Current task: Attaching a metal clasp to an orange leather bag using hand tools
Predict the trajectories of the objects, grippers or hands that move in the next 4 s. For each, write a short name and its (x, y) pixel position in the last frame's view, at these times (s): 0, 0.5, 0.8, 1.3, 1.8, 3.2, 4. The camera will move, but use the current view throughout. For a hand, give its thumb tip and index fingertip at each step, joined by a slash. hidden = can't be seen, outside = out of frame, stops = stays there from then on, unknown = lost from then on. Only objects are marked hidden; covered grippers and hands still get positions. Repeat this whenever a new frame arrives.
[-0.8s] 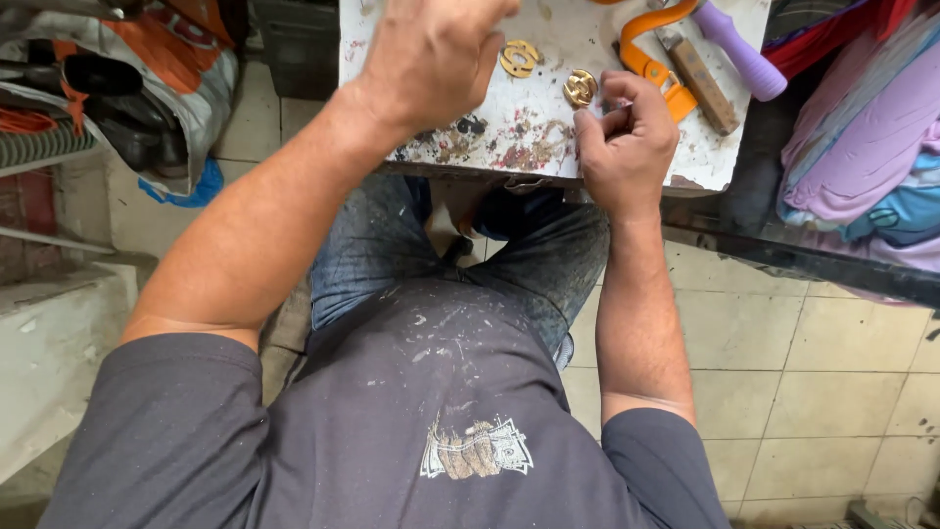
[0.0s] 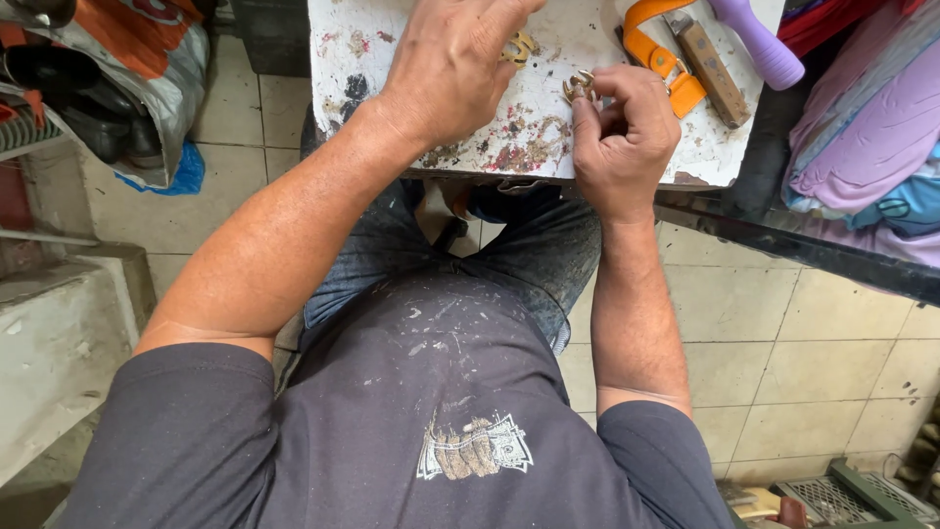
flat gold metal backing plate: (517, 49) (510, 62) (553, 125) (554, 123) (555, 122) (547, 121) (547, 120)
round gold metal clasp: (580, 88) (548, 117) (560, 128) hidden hidden hidden hidden
left hand: (498, 62)/(534, 5) (495, 62)/(520, 50) (528, 92)/(552, 112) (534, 102)/(545, 117) (528, 108)/(545, 113) (519, 132)/(551, 82) (496, 91)/(517, 41)
right hand: (586, 99)/(592, 94) (564, 127)/(579, 114) (556, 134)/(586, 102) (554, 134)/(571, 103) (556, 135)/(569, 103) (559, 139)/(566, 104) (568, 77)/(559, 63)

